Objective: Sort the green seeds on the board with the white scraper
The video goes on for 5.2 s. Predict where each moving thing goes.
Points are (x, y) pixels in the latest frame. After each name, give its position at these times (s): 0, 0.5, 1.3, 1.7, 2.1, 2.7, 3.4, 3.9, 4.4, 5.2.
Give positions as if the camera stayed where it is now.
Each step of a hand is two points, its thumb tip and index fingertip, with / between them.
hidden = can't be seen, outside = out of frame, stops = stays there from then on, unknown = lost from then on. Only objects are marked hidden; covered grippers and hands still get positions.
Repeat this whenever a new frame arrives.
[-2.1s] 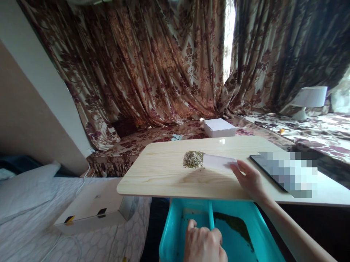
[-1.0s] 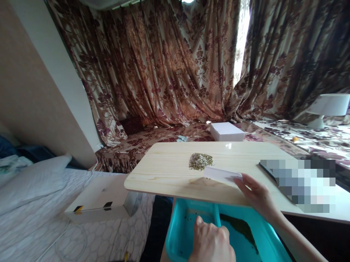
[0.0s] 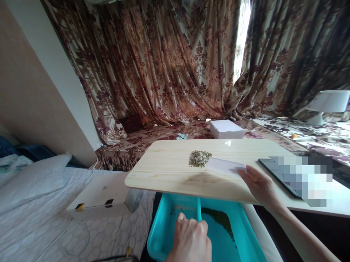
white plastic scraper: (226, 167) (221, 168) (227, 169) (228, 170) (229, 170) (229, 169) (227, 161) stops
teal two-compartment plastic bin: (205, 231) (202, 231) (218, 235) (219, 236) (220, 237) (217, 230) (207, 233) (205, 231) (204, 226) (205, 228)
left hand: (202, 235)/(207, 237) (196, 230)/(203, 235) (217, 240)/(221, 243) outside/(223, 257) outside/(225, 257) (218, 228)/(218, 222) (204, 228)/(210, 231) (201, 230)/(207, 230) stops
right hand: (237, 171)/(237, 171) (232, 169)/(231, 171) (239, 172)/(239, 170) (240, 172)/(239, 169) (242, 172)/(241, 169) (242, 172)/(241, 169) (237, 161)/(236, 160) (236, 161)/(235, 160) (235, 161)/(234, 161) (237, 164)/(235, 162)

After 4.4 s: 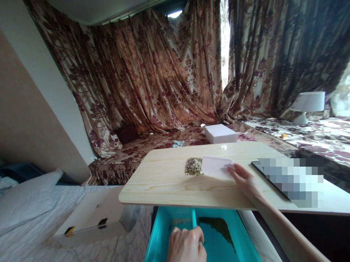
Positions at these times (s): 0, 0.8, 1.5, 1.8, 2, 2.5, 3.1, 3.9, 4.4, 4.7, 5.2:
white plastic scraper: (217, 167) (218, 168) (218, 169) (216, 169) (218, 170) (219, 169) (218, 170) (217, 172) (216, 173) (215, 175) (220, 189)
teal two-compartment plastic bin: (201, 239) (201, 241) (201, 245) (200, 244) (201, 244) (201, 243) (201, 246) stops
right hand: (226, 167)/(226, 166) (229, 169)/(227, 168) (226, 168)/(226, 168) (226, 169)/(225, 169) (227, 168)/(227, 168) (229, 169)/(228, 168) (227, 168)/(226, 168) (226, 170)/(225, 169) (225, 170)/(225, 170) (224, 171)/(224, 171) (231, 183)/(228, 182)

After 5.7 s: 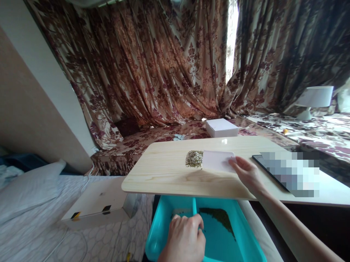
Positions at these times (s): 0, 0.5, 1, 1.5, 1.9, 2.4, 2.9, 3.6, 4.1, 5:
white plastic scraper: (219, 162) (216, 162) (220, 180) (224, 157) (212, 159) (211, 159) (210, 160) (212, 163) (213, 164) (211, 178)
teal two-compartment plastic bin: (202, 232) (199, 232) (197, 228) (220, 225) (219, 227) (218, 229) (218, 230) stops
left hand: (197, 230)/(203, 229) (195, 229)/(201, 228) (194, 228)/(200, 227) (216, 233)/(223, 234) (216, 233)/(222, 235) (216, 232)/(222, 235) (216, 233)/(221, 235) stops
right hand: (228, 160)/(227, 159) (225, 159)/(223, 159) (232, 174)/(228, 173) (232, 158)/(232, 156) (222, 159)/(219, 154) (221, 159)/(217, 155) (221, 159)/(216, 155) (223, 162)/(220, 158) (223, 163)/(220, 160) (223, 178)/(221, 176)

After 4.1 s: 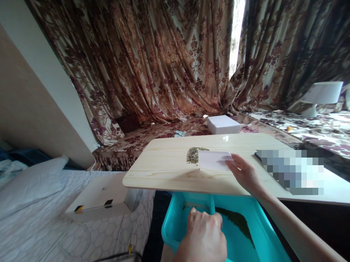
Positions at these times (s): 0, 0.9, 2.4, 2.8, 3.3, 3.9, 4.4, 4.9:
white plastic scraper: (215, 161) (213, 175) (215, 160) (213, 163) (209, 160) stops
right hand: (225, 160)/(222, 156) (225, 175)/(223, 173) (227, 162)/(224, 158) (226, 163)/(222, 159) (220, 160)/(217, 157) (222, 162)/(220, 158) stops

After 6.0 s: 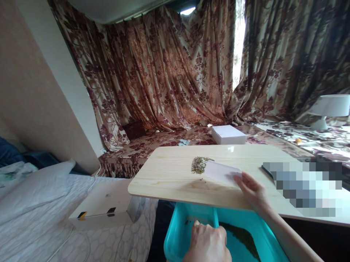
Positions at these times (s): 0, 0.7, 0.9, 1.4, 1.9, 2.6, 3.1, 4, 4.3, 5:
white plastic scraper: (223, 173) (224, 173) (222, 173) (219, 177) (218, 178) (219, 183) (216, 180) (218, 186) (214, 195) (208, 179)
teal two-compartment plastic bin: (221, 237) (222, 237) (222, 238) (220, 241) (220, 244) (221, 244) (221, 244) (223, 240) stops
left hand: (218, 246)/(223, 247) (217, 246)/(224, 246) (218, 245)/(224, 247) (219, 241)/(222, 244) (219, 243)/(222, 245) (219, 241)/(222, 244) (219, 241)/(222, 244) (223, 242)/(223, 241) (221, 242)/(222, 241) (219, 238)/(221, 240)
right hand: (233, 176)/(231, 173) (234, 176)/(231, 174) (233, 177)/(230, 174) (231, 178)/(226, 175) (230, 180)/(226, 179) (232, 184)/(229, 185) (227, 180)/(224, 182) (231, 189)/(227, 187) (227, 191)/(222, 191) (221, 177)/(216, 175)

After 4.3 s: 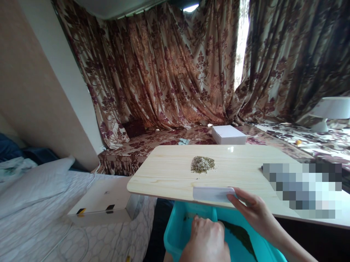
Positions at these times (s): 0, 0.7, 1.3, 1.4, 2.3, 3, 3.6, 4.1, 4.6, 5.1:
white plastic scraper: (213, 195) (208, 178) (211, 194) (215, 199) (224, 172) (224, 172) (224, 175) (214, 172) (219, 180) (227, 183)
teal two-compartment plastic bin: (220, 237) (219, 239) (218, 237) (219, 238) (196, 236) (194, 234) (192, 235) (191, 232) (192, 233) (192, 235)
left hand: (219, 241)/(220, 241) (218, 237)/(219, 239) (217, 239)/(217, 239) (216, 239)/(217, 239) (191, 235)/(198, 235) (189, 232)/(195, 233) (188, 230)/(194, 232) (185, 229)/(192, 233) (186, 228)/(193, 233) (188, 228)/(193, 233)
right hand: (226, 191)/(221, 191) (221, 177)/(216, 175) (225, 194)/(221, 194) (229, 197)/(225, 197) (238, 174)/(233, 171) (237, 175)/(232, 173) (235, 177)/(234, 181) (225, 173)/(221, 172) (230, 180)/(229, 179) (240, 185)/(236, 184)

